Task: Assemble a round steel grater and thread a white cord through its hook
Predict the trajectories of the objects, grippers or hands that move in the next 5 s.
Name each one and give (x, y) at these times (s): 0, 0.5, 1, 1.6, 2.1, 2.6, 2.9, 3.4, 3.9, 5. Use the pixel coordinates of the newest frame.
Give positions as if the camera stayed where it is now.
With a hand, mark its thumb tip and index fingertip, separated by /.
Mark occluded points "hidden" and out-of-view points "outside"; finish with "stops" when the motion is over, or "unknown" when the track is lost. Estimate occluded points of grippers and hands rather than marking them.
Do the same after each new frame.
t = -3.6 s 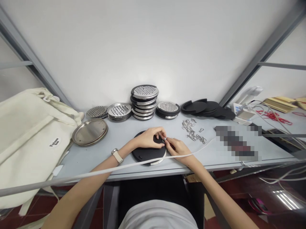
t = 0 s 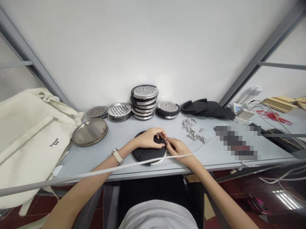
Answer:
right hand: (166, 142)/(165, 147) (167, 144)/(167, 148) (166, 143)/(167, 149) (166, 143)/(167, 148) (166, 144)/(169, 149) (167, 144)/(170, 150) (167, 142)/(171, 147) (166, 141)/(167, 148) (166, 143)/(170, 150) (166, 142)/(167, 148)

